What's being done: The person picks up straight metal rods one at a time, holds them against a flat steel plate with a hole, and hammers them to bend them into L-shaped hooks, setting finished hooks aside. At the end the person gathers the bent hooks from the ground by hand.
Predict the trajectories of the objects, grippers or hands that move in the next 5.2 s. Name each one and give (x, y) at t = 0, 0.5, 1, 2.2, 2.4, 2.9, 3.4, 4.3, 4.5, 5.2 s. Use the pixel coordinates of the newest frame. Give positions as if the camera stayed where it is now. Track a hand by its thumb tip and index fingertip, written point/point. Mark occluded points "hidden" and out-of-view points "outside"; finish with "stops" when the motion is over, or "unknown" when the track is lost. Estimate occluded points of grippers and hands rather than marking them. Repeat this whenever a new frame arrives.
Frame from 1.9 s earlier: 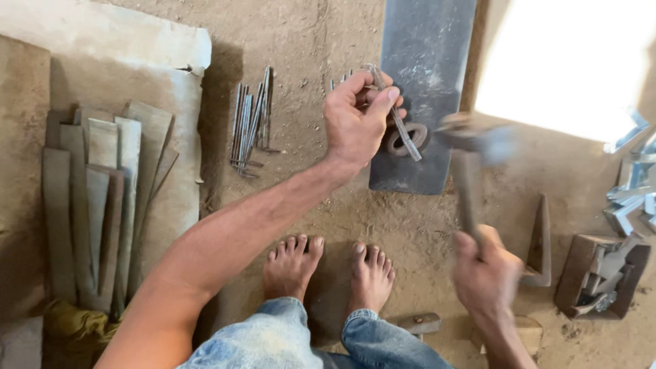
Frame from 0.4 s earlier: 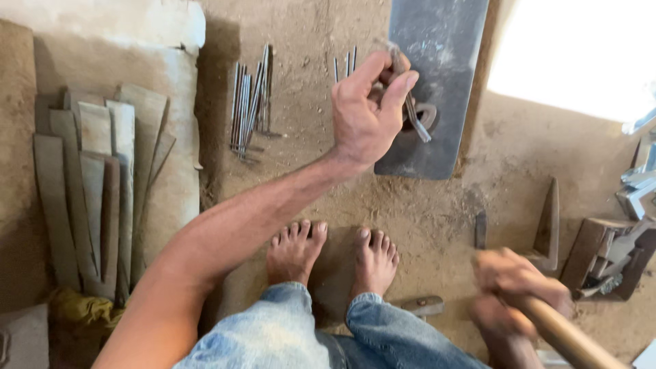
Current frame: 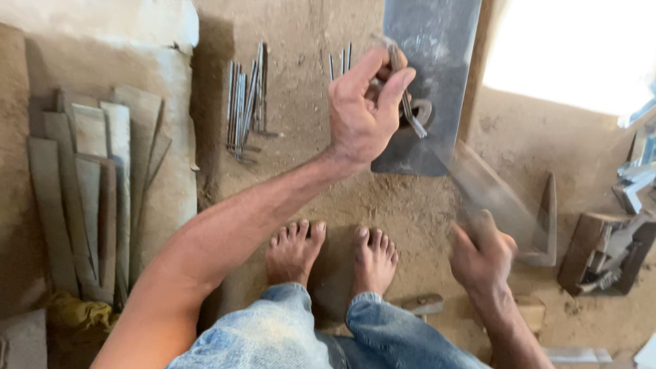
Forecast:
wooden-handled cross-peen hammer: (480, 197) (564, 240) (449, 172) (468, 130) (440, 129) (463, 185) (463, 190) (460, 214) stops
bunch of thin metal rods: (403, 90) (405, 90) (407, 84) (417, 37) (421, 29) (372, 71) outside outside stops
bunch of thin metal rods: (341, 63) (341, 63) (341, 63) (341, 63) (341, 63) (341, 63) (341, 63) (340, 74) (337, 85) (364, 154)
left hand: (410, 70)/(402, 75) (412, 80)/(404, 82) (414, 84)/(408, 82) (426, 19)/(410, 23) (427, 22)/(411, 29) (378, 43)/(372, 44) outside (318, 92)/(315, 91) (313, 95)/(312, 90) (335, 135)/(344, 122)
right hand: (473, 224)/(471, 228) (486, 234)/(495, 250) (466, 216)/(463, 221) (445, 198)/(474, 173) (443, 199)/(474, 176) (460, 229)/(469, 218) (444, 230)/(450, 221) (397, 247)/(403, 243) (397, 248)/(401, 244) (380, 235)/(384, 227)

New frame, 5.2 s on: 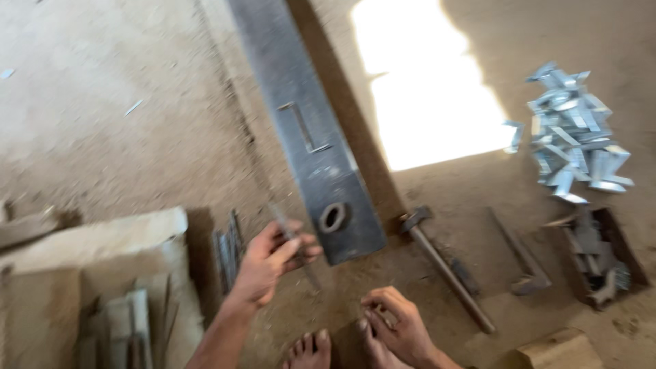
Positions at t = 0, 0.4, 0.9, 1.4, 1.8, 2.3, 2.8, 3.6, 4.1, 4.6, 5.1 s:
wooden-handled cross-peen hammer: (443, 266) (443, 266) (443, 266) (431, 250) (442, 254) (411, 250) (436, 257) (397, 237) (505, 320) (406, 219) (520, 317)
bunch of thin metal rods: (295, 246) (294, 185) (324, 246) (287, 192) (297, 195) (302, 195) (299, 196) (289, 193) (289, 194) (286, 194) (283, 196)
left hand: (291, 244)/(295, 232) (313, 182)/(316, 171) (334, 256)/(333, 241) (315, 191)/(308, 182) (313, 187)/(302, 176) (319, 185)/(309, 176) (317, 188)/(307, 179) (316, 188)/(305, 181) (313, 187)/(304, 180) (312, 189)/(305, 183) (312, 189)/(303, 189)
right hand: (369, 312)/(369, 303) (372, 293)/(371, 285) (353, 286)/(347, 288) (426, 264)/(433, 240) (447, 282)/(456, 270) (423, 293)/(424, 295) (415, 282)/(422, 284) (417, 278)/(428, 278) (436, 306)/(429, 288) (424, 269)/(438, 279) (436, 287)/(439, 285)

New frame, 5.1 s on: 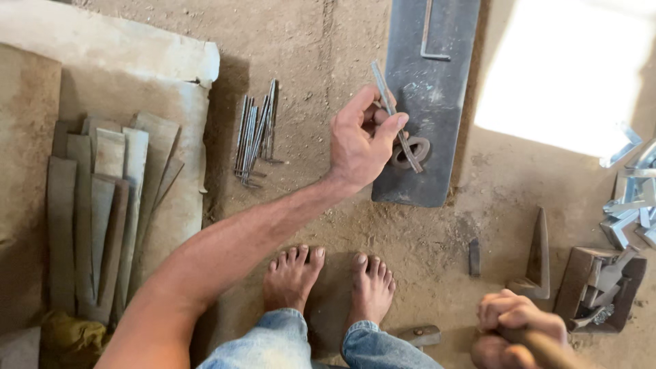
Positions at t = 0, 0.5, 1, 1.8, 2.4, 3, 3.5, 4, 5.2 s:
wooden-handled cross-peen hammer: (548, 351) (443, 198) (586, 353) (487, 237) (468, 234) (463, 204) (533, 325) (455, 199) (454, 165)
bunch of thin metal rods: (396, 118) (397, 118) (402, 122) (408, 121) (406, 123) (404, 125) (406, 127) (408, 128) (426, 74)
left hand: (402, 116)/(392, 110) (404, 118)/(391, 119) (411, 120)/(402, 118) (414, 124)/(409, 110) (413, 126)/(405, 119) (412, 127)/(401, 128) (412, 131)/(404, 131) (415, 127)/(404, 130) (430, 78)/(416, 73)
right hand: (486, 290)/(484, 285) (459, 256)/(466, 263) (485, 275)/(478, 274) (463, 275)/(463, 283) (450, 263)/(452, 271) (452, 256)/(455, 263) (464, 276)/(459, 282) (446, 248)/(445, 258) (438, 226)/(466, 203)

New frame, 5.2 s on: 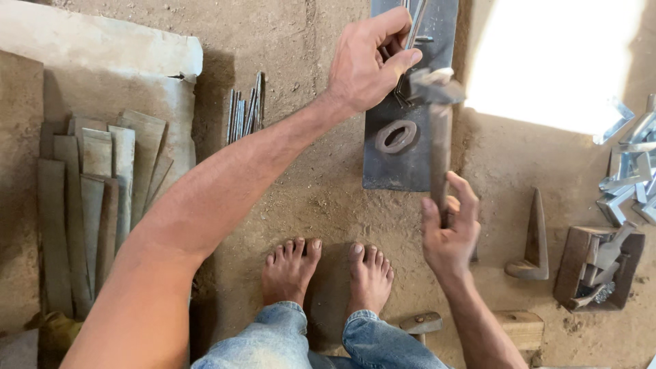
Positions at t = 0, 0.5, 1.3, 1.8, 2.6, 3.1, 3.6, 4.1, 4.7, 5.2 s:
wooden-handled cross-peen hammer: (441, 138) (486, 154) (463, 222) (463, 222) (463, 222) (491, 200) (475, 166) (494, 215) (470, 233) (470, 233)
bunch of thin metal rods: (409, 49) (400, 49) (394, 183) (390, 186) (405, 124) (396, 68) (393, 67) (362, 62) (387, 243) (380, 235)
left hand: (414, 53)/(399, 48) (413, 56)/(389, 53) (401, 205)/(398, 193) (401, 202)/(401, 194) (414, 139)/(401, 144) (405, 57)/(396, 53) (403, 54)/(396, 53) (365, 50)/(362, 52) (383, 229)/(391, 205) (385, 236)/(396, 215)
right hand: (431, 205)/(458, 179) (449, 225)/(481, 204) (402, 250)/(387, 232) (393, 247)/(389, 247) (427, 230)/(450, 209) (476, 249)/(481, 238) (452, 216)/(476, 185) (476, 251)/(496, 232) (377, 277)/(366, 282) (377, 269)/(371, 269)

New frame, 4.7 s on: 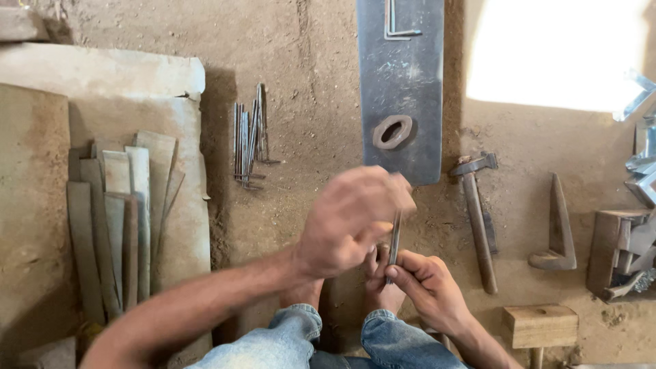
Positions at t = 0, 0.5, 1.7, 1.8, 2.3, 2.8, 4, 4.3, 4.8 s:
wooden-handled cross-peen hammer: (477, 217) (477, 217) (473, 209) (474, 207) (452, 195) (498, 229) (448, 191) (554, 286) (497, 164)
bunch of thin metal rods: (395, 236) (389, 229) (377, 107) (378, 107) (386, 107) (385, 107) (385, 105) stops
left hand: (387, 221)/(391, 196) (391, 230)/(402, 207) (373, 85)/(371, 71) (374, 87)/(373, 73) (380, 87)/(379, 73) (380, 87)/(380, 77) (379, 85)/(379, 78) stops
right hand: (389, 272)/(379, 278) (390, 264)/(383, 264) (466, 240)/(483, 228) (469, 238)/(486, 228) (454, 249)/(454, 248) (466, 248)/(468, 244) (458, 228)/(472, 239) (471, 249)/(485, 247) (489, 226)/(492, 241)

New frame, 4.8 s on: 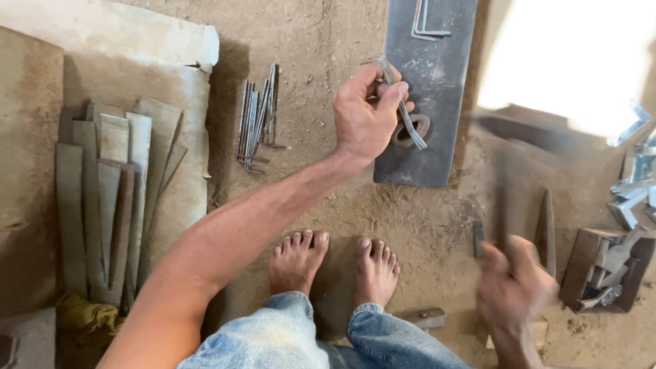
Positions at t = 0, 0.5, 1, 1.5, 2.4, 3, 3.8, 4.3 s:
wooden-handled cross-peen hammer: (507, 179) (561, 335) (474, 164) (581, 334) (438, 175) (514, 188) (485, 155) (495, 209)
bunch of thin metal rods: (402, 104) (401, 103) (404, 101) (404, 102) (408, 99) (408, 53) (422, 44) (372, 99)
left hand: (403, 83)/(401, 79) (402, 84)/(400, 84) (408, 86)/(404, 89) (409, 91)/(406, 93) (417, 100)/(410, 101) (412, 37)/(402, 47) (430, 33)/(411, 35) (375, 86)/(376, 84)
right hand: (486, 236)/(486, 249) (512, 301)/(505, 282) (474, 238)/(475, 245) (492, 271)/(490, 252) (459, 235)/(467, 240) (482, 241)/(497, 239) (449, 218)/(479, 198) (475, 251)/(500, 240)

